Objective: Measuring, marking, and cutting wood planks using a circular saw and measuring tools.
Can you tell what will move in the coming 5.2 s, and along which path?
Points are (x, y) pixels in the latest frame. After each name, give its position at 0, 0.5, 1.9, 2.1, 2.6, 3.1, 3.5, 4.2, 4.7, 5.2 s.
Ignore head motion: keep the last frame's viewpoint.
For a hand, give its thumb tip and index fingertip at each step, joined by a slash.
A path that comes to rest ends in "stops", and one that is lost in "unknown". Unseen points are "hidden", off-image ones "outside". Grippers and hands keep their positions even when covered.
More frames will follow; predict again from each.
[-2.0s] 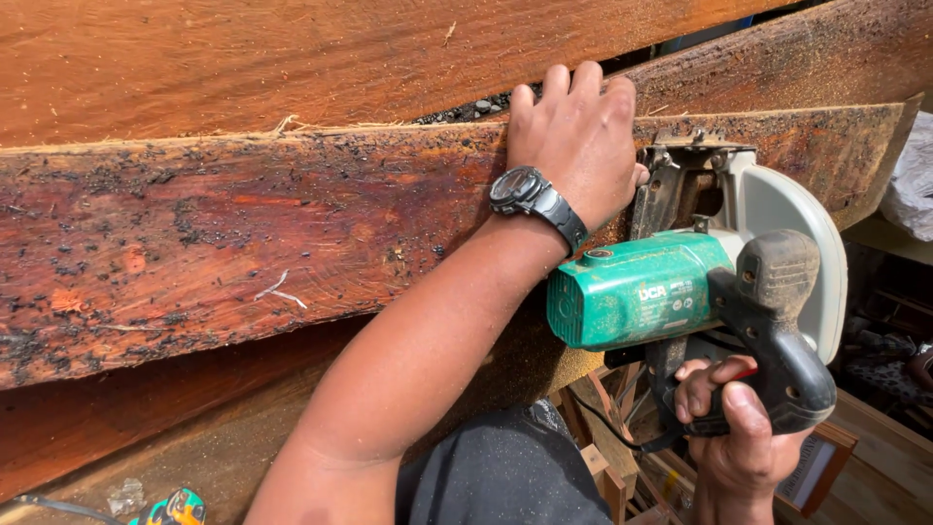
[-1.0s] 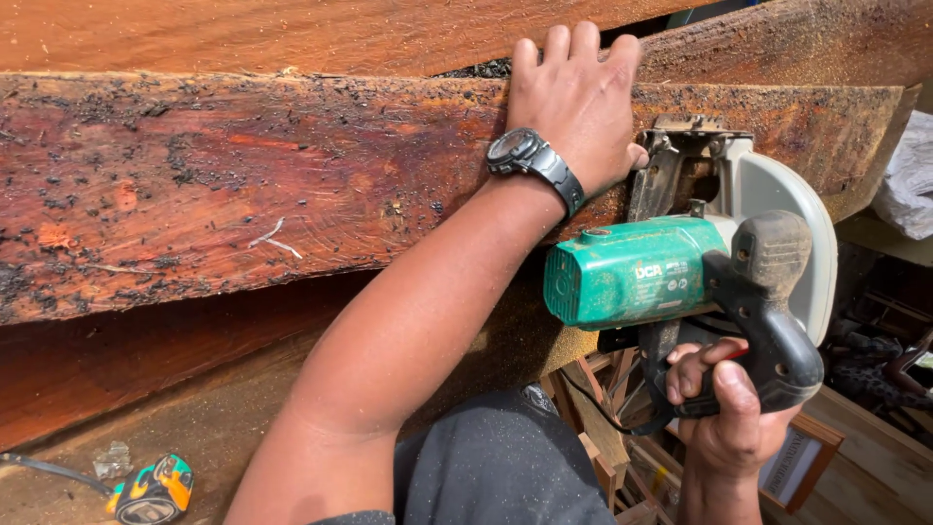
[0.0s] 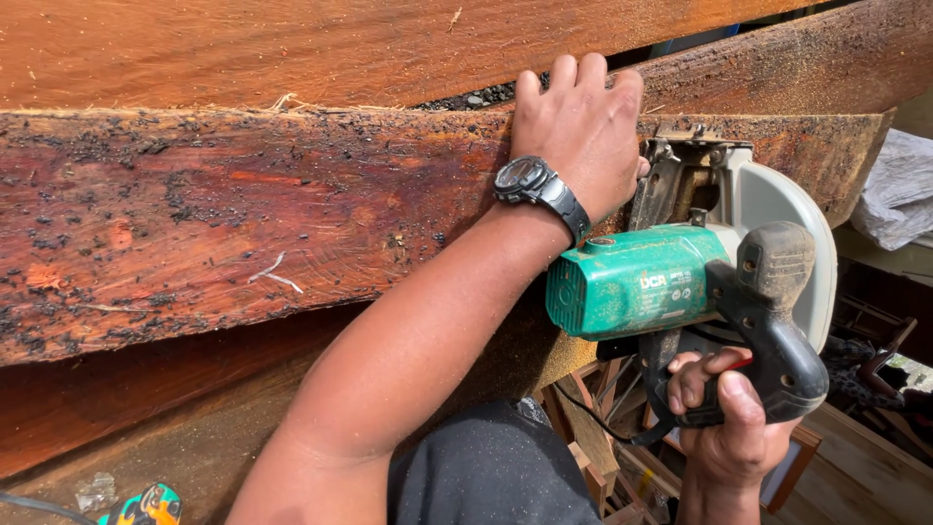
green and grey circular saw: (714, 277) (716, 265) (725, 238) (730, 230) (735, 216) (731, 195) (721, 119) (713, 158) (704, 183) (728, 381)
left hand: (641, 165)/(627, 101) (628, 139)/(624, 103) (650, 119)/(618, 93) (649, 109)/(621, 90) outside/(614, 42) (617, 6)/(611, 32) (552, 213)/(515, 166) (642, 518)/(537, 371) outside/(615, 517) outside
right hand: (729, 382)/(717, 371) (734, 370)/(721, 361) (743, 341)/(732, 329) (749, 335)/(741, 321) (758, 313)/(751, 302) (772, 263)/(730, 236) (754, 155)/(707, 174) (767, 162)/(726, 177) (769, 195)/(733, 216) (718, 481)/(709, 453)

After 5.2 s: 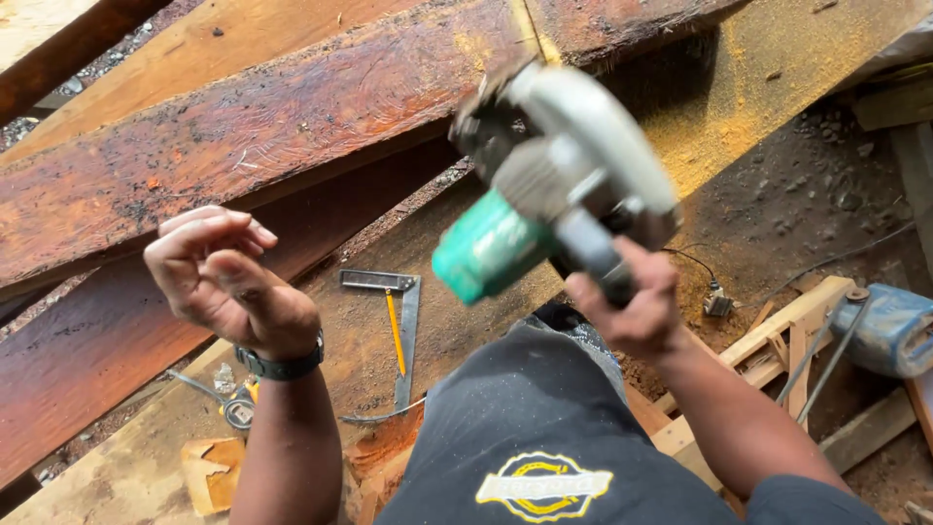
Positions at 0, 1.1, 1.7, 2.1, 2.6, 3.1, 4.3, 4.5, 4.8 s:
green and grey circular saw: (561, 190) (531, 222) stops
short thick dark wood block: (634, 26) outside (708, 29) (704, 34) (777, 6) (932, 17) (781, 66) (750, 82) (744, 111)
left hand: (219, 261)/(232, 236) (676, 99)/(632, 93) (700, 72)/(620, 104) (650, 28)/(583, 78) (599, 66)/(598, 63) (710, 119)/(655, 62) (850, 131)/outside (812, 153)/outside (744, 195)/(649, 98)
right hand: (572, 276)/(571, 260) outside (738, 67)/(755, 84) outside/(656, 6) outside outside (704, 117)/(679, 120) (692, 109)/(669, 118) (783, 50)/(757, 60)

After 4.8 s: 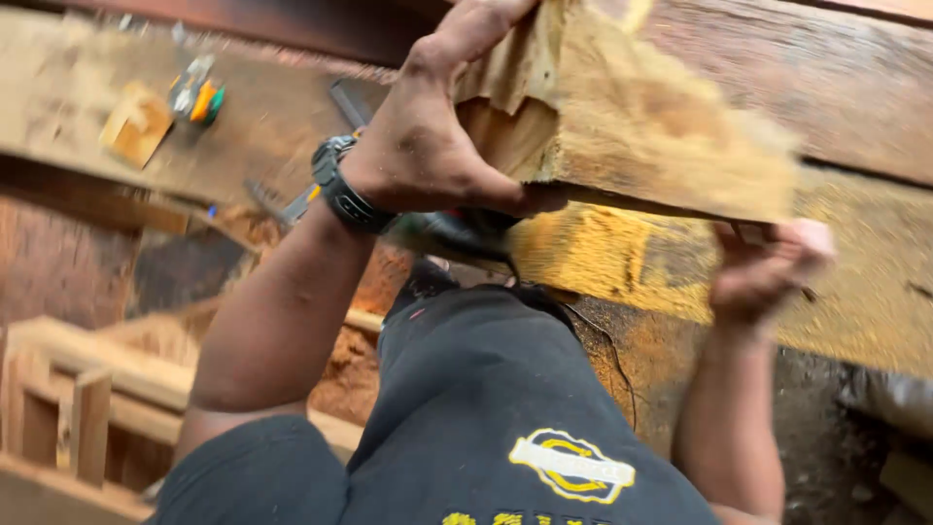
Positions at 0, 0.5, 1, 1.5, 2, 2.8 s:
short thick dark wood block: (627, 131) (287, 161) (104, 175) outside outside outside
left hand: (555, 196)/(539, 5) (158, 179)/(215, 159) (84, 265)/(103, 254) outside outside outside
right hand: (804, 236)/(779, 226) (393, 148)/(384, 69) (76, 96)/(77, 68) outside outside/(15, 32) (116, 90)/(126, 80)

